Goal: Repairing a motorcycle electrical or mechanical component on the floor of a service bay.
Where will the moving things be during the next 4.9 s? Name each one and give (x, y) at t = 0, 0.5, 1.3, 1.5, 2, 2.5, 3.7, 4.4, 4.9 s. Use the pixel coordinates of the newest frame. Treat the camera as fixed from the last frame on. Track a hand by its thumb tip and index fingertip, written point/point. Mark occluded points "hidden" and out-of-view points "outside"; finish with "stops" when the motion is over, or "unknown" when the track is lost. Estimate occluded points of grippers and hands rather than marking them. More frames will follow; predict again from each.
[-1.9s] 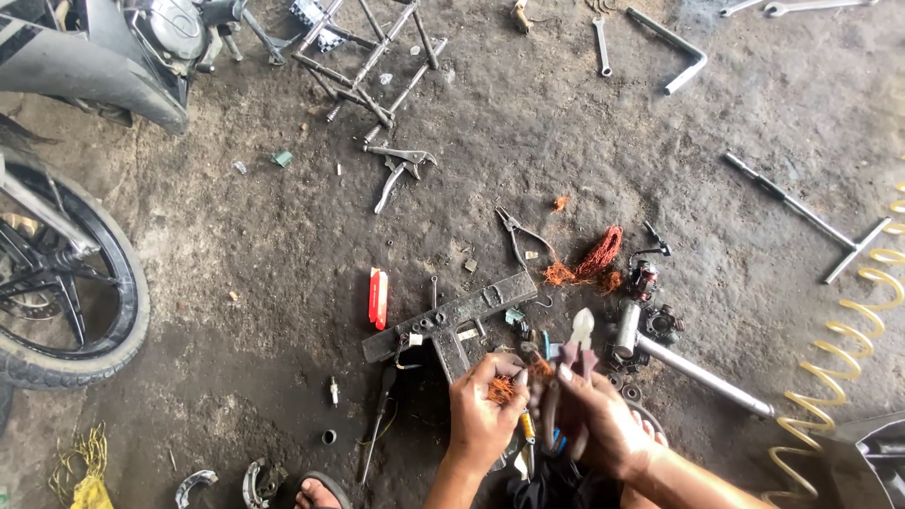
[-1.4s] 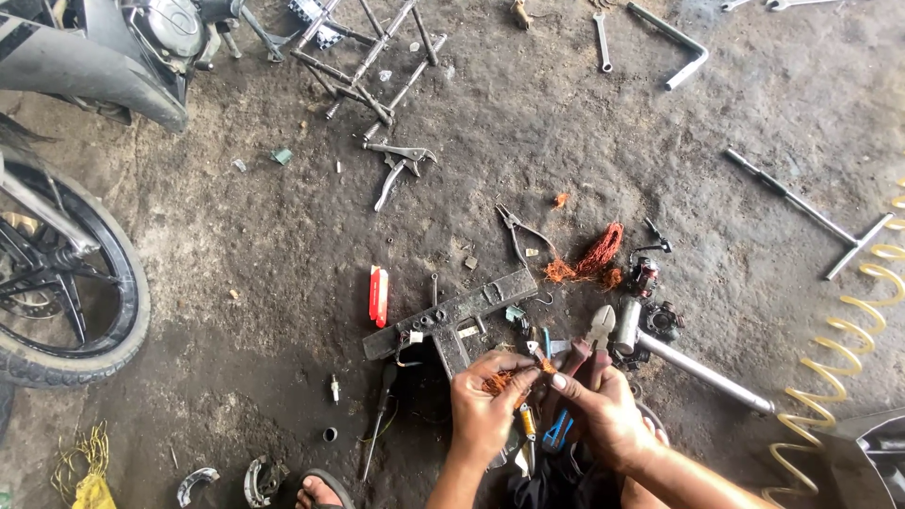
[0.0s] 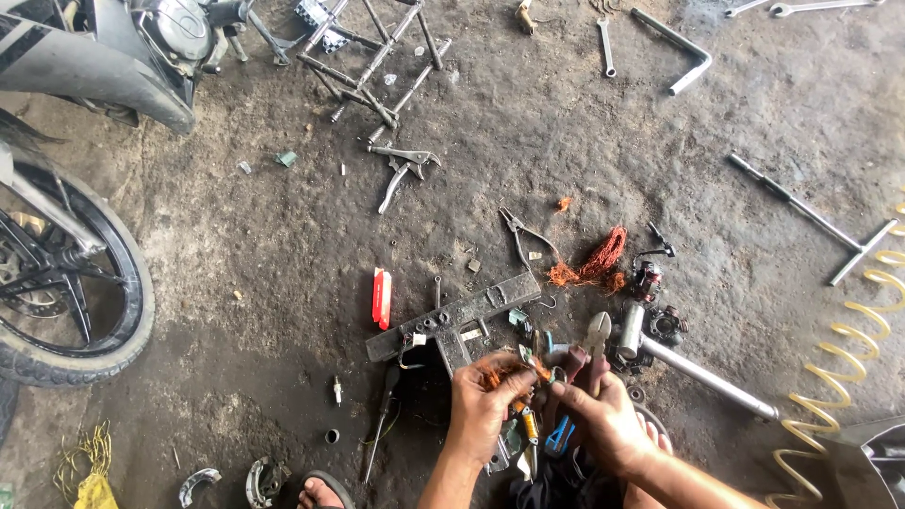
red-handled cutting pliers: (591, 359) (604, 359) (584, 360) (587, 359) (577, 361) (538, 411) (540, 405) (570, 364) (579, 366)
left hand: (531, 377)/(533, 376) (537, 380)/(534, 381) (537, 376)/(530, 371) (535, 369)/(522, 361) (519, 364)/(515, 359) (500, 373)/(504, 356) (506, 367)/(503, 358) (529, 376)/(526, 371) (534, 388)/(531, 366)
right hand: (561, 384)/(558, 365) (556, 379)/(554, 378) (550, 380)/(552, 378) (549, 375)/(552, 375) (553, 374)/(548, 364) (536, 434)/(536, 434) (524, 421)/(528, 435) (539, 393)/(544, 381) (548, 392)/(552, 379)

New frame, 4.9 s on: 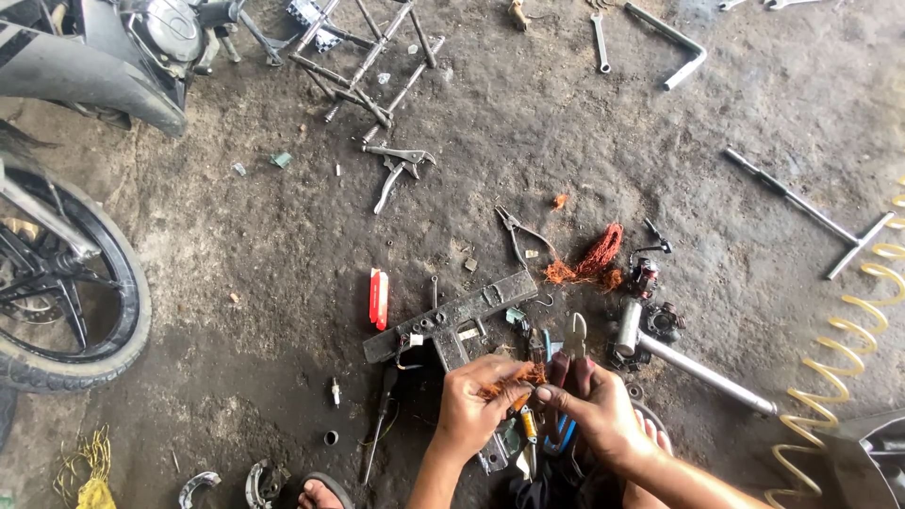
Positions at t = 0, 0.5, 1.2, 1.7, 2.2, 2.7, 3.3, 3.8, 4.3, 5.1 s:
red-handled cutting pliers: (574, 363) (565, 371) (557, 367) (560, 376) (571, 373) (585, 363) (583, 373) (580, 373) (584, 366) (536, 416)
small copper wire coil bundle: (512, 382) (514, 390) (519, 382) (509, 378) (503, 392) (492, 373) (519, 382) (526, 385) (514, 373) (503, 376)
left hand: (529, 385)/(526, 364) (528, 386)/(523, 381) (517, 378)/(514, 360) (498, 365)/(493, 357) (521, 397)/(519, 391) (485, 355)/(482, 347) (519, 379)/(518, 361) (532, 382)/(526, 373) (519, 370)/(519, 366) (501, 379)/(499, 363)
right hand: (543, 390)/(547, 376) (539, 401)/(540, 383) (545, 394)/(556, 369) (544, 406)/(545, 389) (547, 400)/(543, 386) (560, 381)/(556, 372) (546, 398)/(555, 381) (547, 390)/(560, 380) (549, 384)/(557, 373) (537, 442)/(558, 446)

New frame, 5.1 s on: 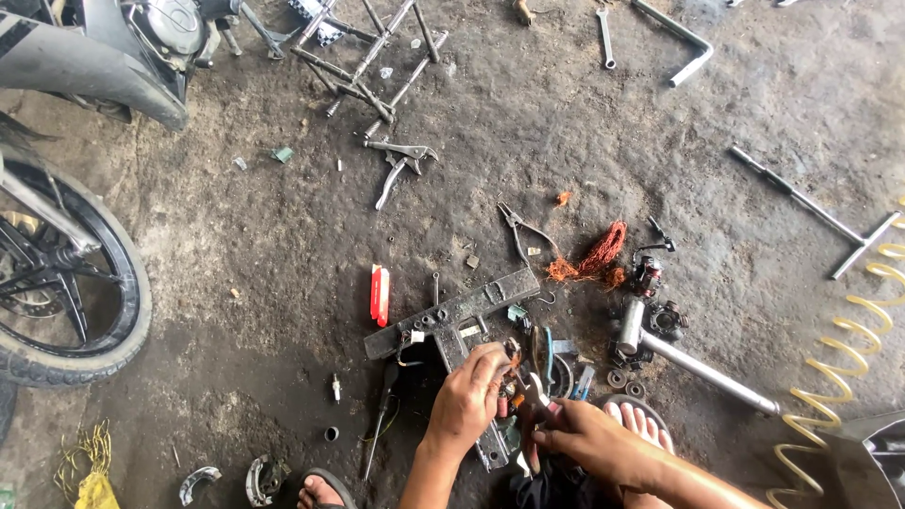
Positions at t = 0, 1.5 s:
right hand: (541, 436)/(562, 440) (527, 428)/(543, 437)

